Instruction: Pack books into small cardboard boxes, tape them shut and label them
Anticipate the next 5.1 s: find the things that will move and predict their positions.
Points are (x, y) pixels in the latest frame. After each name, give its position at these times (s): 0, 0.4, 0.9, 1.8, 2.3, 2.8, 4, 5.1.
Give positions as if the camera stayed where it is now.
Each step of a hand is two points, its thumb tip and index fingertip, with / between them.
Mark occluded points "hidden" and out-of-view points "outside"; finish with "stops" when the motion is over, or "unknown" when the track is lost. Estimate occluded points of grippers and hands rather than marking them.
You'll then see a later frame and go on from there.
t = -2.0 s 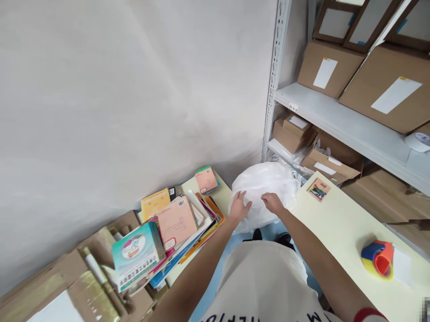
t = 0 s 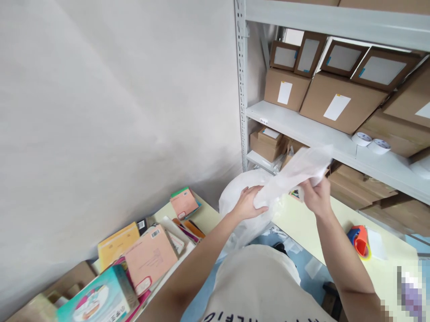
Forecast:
white foam wrap sheet: (290, 175) (317, 162) (302, 171) (298, 212) (297, 212) (295, 216) (291, 205) (293, 218)
small pink picture book: (296, 192) (296, 192) (296, 192) (296, 192) (296, 192) (296, 192) (317, 210) (321, 235)
left hand: (265, 207)/(265, 189) (251, 192)/(261, 184) (232, 155)/(218, 144) (306, 229)/(311, 215) (293, 231)/(297, 219) (287, 209)/(283, 201) (310, 210)/(310, 203) (316, 245)/(318, 232)
right hand: (294, 176)/(291, 179) (345, 154)/(342, 158) (371, 167)/(374, 167) (348, 237)/(354, 245) (318, 235)/(326, 223) (320, 245)/(325, 232) (326, 217)/(326, 217) (335, 249)/(338, 248)

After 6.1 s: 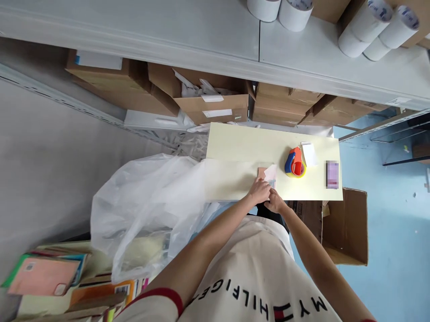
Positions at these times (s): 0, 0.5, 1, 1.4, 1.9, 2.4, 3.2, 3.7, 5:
white foam wrap sheet: (235, 180) (237, 180) (239, 180) (243, 179) (249, 180) (246, 179) (245, 181) (252, 176) (255, 169)
small pink picture book: (266, 177) (269, 182) (273, 174) (268, 176) (274, 180) (263, 177) (263, 177) (276, 179) (260, 173)
left hand: (268, 190)/(271, 190) (269, 193)/(271, 190) (271, 178)/(273, 185) (259, 183)/(259, 177) (266, 186)/(268, 183) (240, 171)/(240, 165) (267, 185)/(267, 178) (276, 176)/(278, 180) unknown

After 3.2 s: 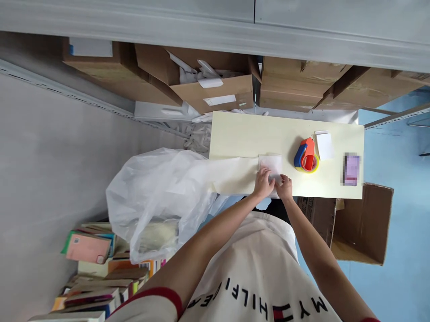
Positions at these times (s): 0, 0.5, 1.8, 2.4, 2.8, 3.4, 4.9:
white foam wrap sheet: (250, 174) (256, 170) (260, 161) (274, 170) (254, 167) (246, 157) (234, 137)
small pink picture book: (270, 170) (283, 173) (266, 165) (277, 171) (256, 164) (248, 156) hidden
left hand: (273, 179)/(274, 172) (283, 170)/(285, 175) unknown
right hand: (275, 182)/(279, 176) (279, 177)/(285, 175) (264, 174)/(273, 168) (276, 179)/(280, 175) (249, 178)/(254, 170) (250, 175)/(254, 164) (240, 220)/(235, 192)

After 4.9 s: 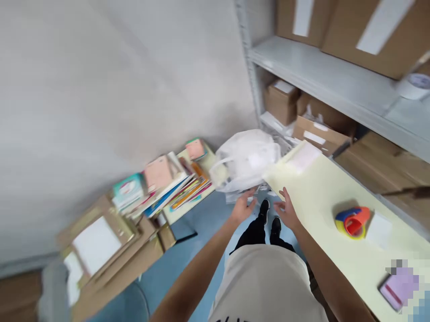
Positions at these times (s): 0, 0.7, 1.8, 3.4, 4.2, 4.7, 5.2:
small cardboard box with white labels: (97, 243) (97, 243) (96, 251) hidden (202, 254) (295, 220) (310, 192)
left hand: (255, 199)/(255, 191) (136, 273)/(128, 269) (93, 268)/(105, 262) unknown
right hand: (275, 204)/(284, 187) (169, 259)/(170, 247) (120, 247)/(127, 236) (94, 258)/(112, 250) (234, 266)/(245, 249) (338, 246)/(339, 239) (346, 219)/(348, 217)

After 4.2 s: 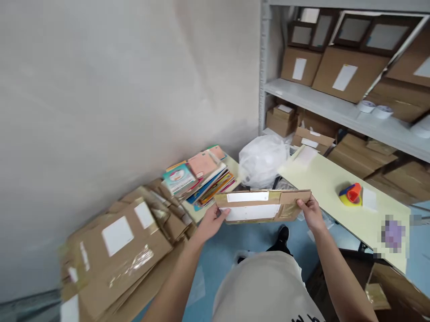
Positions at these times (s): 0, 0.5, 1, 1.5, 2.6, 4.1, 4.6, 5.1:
small cardboard box with white labels: (263, 207) (332, 172) (331, 154) (330, 149) (332, 160) (324, 169) stops
left hand: (229, 208)/(231, 201) (299, 161)/(293, 161) (306, 146)/(299, 148) (314, 150)/(310, 151) (311, 165)/(310, 166) (305, 166)/(313, 158) (309, 169)/(313, 161) (321, 181)/(329, 172)
right hand: (297, 198)/(297, 194) (351, 185)/(349, 185) (350, 172)/(350, 174) (347, 168)/(349, 166) (339, 181)/(337, 177) (332, 182)/(335, 178) stops

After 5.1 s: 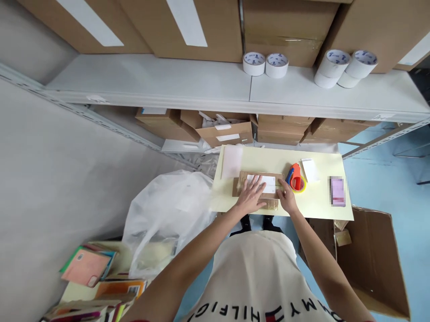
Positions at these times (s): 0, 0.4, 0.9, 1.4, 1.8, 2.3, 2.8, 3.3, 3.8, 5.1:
orange and blue tape dispenser: (295, 178) (295, 178) (301, 188) (309, 184) (276, 182) (276, 184) (283, 187) (276, 188) (278, 188) (306, 193)
left hand: (264, 202)/(268, 184) (262, 194)/(265, 178) (263, 194)/(263, 178) (267, 199)/(268, 182) (267, 203)/(271, 188) (264, 175)/(265, 180) (236, 179)/(235, 184) (243, 184)/(244, 183) (258, 210)/(255, 175) (289, 206)/(292, 193)
right hand: (279, 190)/(278, 180) (297, 191)/(296, 185) (304, 200)/(300, 196) (308, 193)/(309, 196) (283, 176)/(291, 187) (283, 178)/(295, 185) (283, 182)/(297, 191) (279, 183)/(295, 191) (281, 184)/(296, 193) (302, 193)/(311, 194)

